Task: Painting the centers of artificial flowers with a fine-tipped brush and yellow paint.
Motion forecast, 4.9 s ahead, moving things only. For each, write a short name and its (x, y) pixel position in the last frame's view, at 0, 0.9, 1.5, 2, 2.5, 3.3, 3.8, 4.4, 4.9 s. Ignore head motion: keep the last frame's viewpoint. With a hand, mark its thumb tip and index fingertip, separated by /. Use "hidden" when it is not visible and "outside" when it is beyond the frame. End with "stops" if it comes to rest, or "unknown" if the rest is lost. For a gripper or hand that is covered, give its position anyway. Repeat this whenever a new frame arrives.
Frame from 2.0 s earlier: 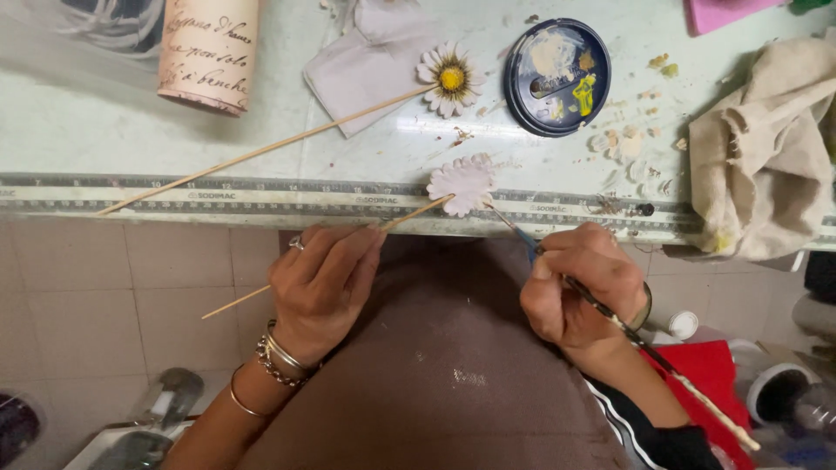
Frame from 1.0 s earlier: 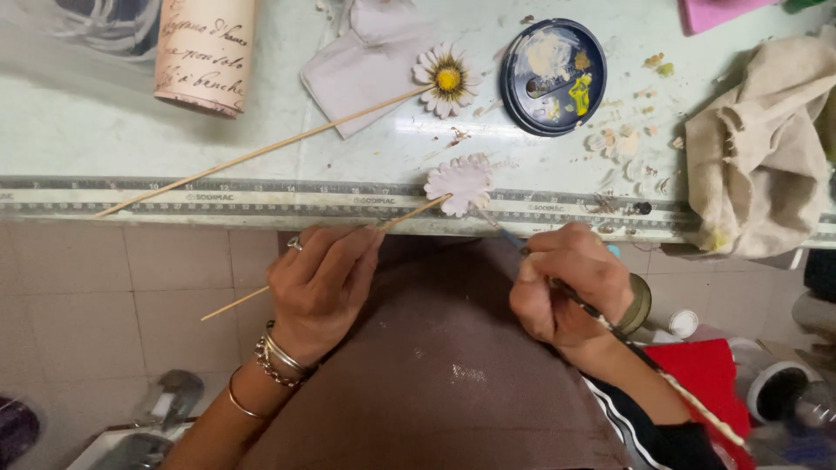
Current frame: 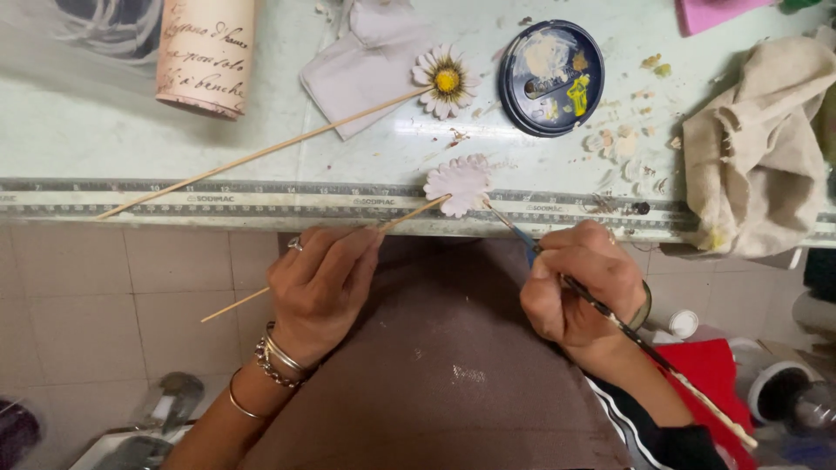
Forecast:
fine-tipped black and blue paintbrush: (619, 322) (608, 326) (658, 312) (691, 208) (672, 193) (626, 285) (625, 285) (658, 289) (627, 273)
right hand: (533, 262)/(542, 278) (516, 265)/(536, 265) (554, 262)/(553, 272) (635, 163)/(641, 168) (615, 150)/(615, 152) (556, 236)/(552, 247) (544, 237)/(545, 250) (573, 237)/(577, 246) (535, 219)/(537, 224)

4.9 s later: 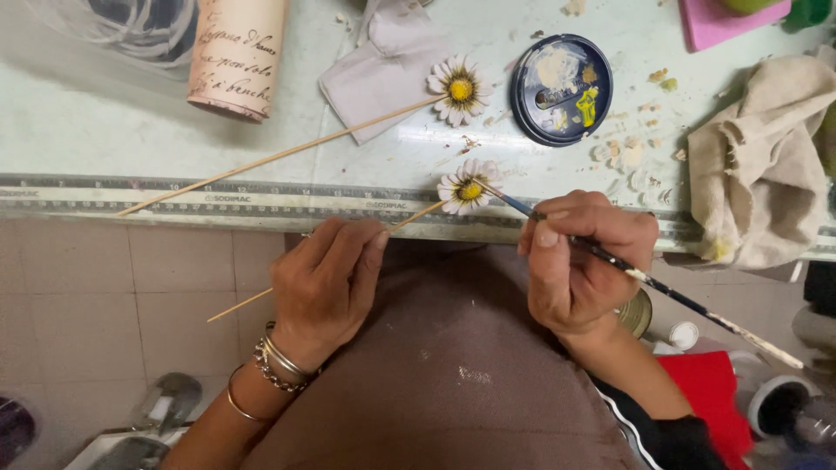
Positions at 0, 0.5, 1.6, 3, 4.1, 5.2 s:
fine-tipped black and blue paintbrush: (640, 275) (622, 283) (605, 305) (581, 317) (571, 319) (748, 169)
right hand: (551, 222)/(551, 227) (528, 233)/(530, 239) (515, 243)/(523, 263) (497, 256)/(507, 268) (491, 263)/(504, 268) (691, 140)/(681, 135)

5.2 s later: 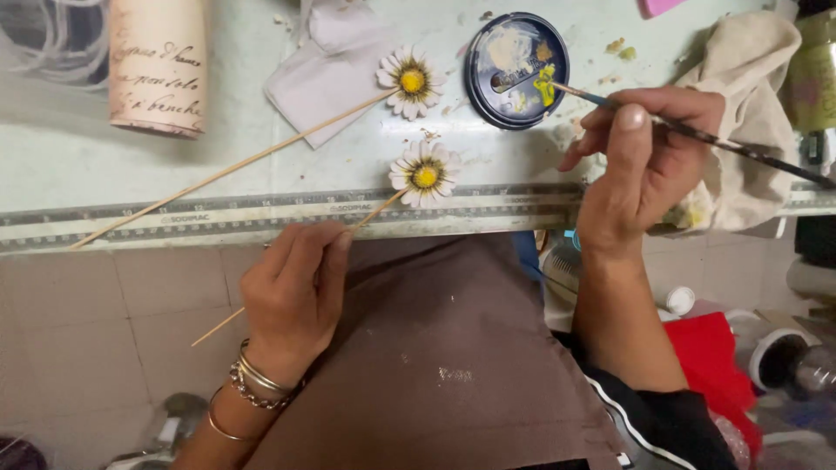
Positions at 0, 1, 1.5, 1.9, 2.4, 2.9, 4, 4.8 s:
fine-tipped black and blue paintbrush: (699, 136) (575, 208) (571, 224) (570, 233) (566, 241) (567, 241) (599, 238) (588, 223)
right hand: (640, 112)/(631, 107) (521, 212)/(530, 207) (474, 219)/(482, 217) (474, 223)/(479, 218) (472, 221)/(477, 221) (473, 226)/(479, 221) (524, 213)/(531, 214) (527, 191)/(542, 190)

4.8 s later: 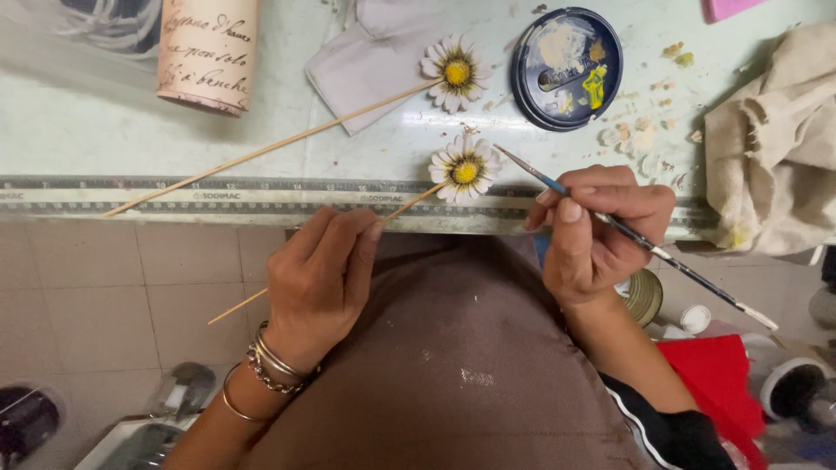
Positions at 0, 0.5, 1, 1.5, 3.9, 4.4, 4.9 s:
fine-tipped black and blue paintbrush: (636, 238) (624, 245) (628, 245) (628, 243) hidden outside outside
left hand: (370, 227)/(374, 227) (376, 224)/(378, 228) (371, 224)/(377, 229) (374, 226)/(379, 229) (386, 222)/(387, 223) (375, 230)/(378, 228) (388, 228)/(388, 225)
right hand: (573, 198)/(588, 198) (552, 208)/(560, 205) (559, 213)/(568, 208) (562, 208)/(569, 205) unknown

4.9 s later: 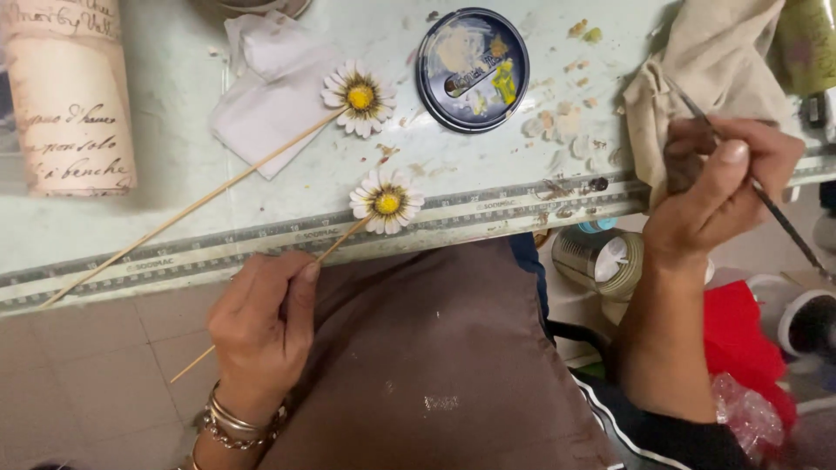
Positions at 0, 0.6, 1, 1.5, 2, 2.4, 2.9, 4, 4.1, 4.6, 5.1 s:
fine-tipped black and blue paintbrush: (755, 187) (745, 129) (707, 107) (686, 108) (553, 271) (518, 273) (518, 273) (534, 270) (534, 269) stops
right hand: (738, 146)/(720, 126) (710, 95)/(714, 90) (663, 68)/(661, 77) (665, 80)/(665, 81) (502, 255)/(512, 252) (454, 258)/(461, 265) (455, 257)/(460, 261) (461, 247)/(470, 244) (460, 249)/(472, 247) (462, 247)/(473, 245) (470, 245)/(482, 246)

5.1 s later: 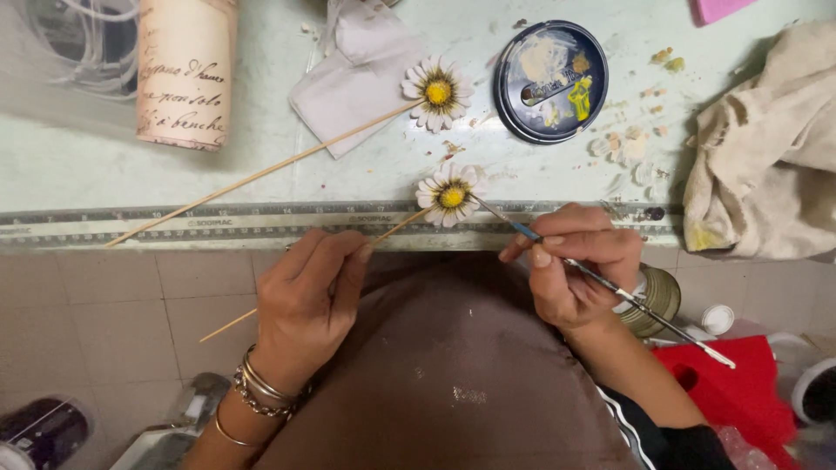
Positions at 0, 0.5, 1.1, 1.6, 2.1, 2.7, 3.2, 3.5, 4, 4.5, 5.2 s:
fine-tipped black and blue paintbrush: (601, 281) (689, 256) (646, 199) (662, 208) (608, 293) (606, 292) (608, 293) (606, 291) (668, 248) (645, 202) (658, 231)
right hand: (533, 252)/(543, 254) (634, 216)/(647, 219) (597, 163)/(602, 156) (613, 169)/(622, 163) (536, 252)/(538, 254) (529, 254)/(530, 255) (532, 252)/(535, 251) (530, 254)/(536, 252) (609, 196)/(619, 198) (592, 157)/(597, 149) (598, 179)/(606, 180)

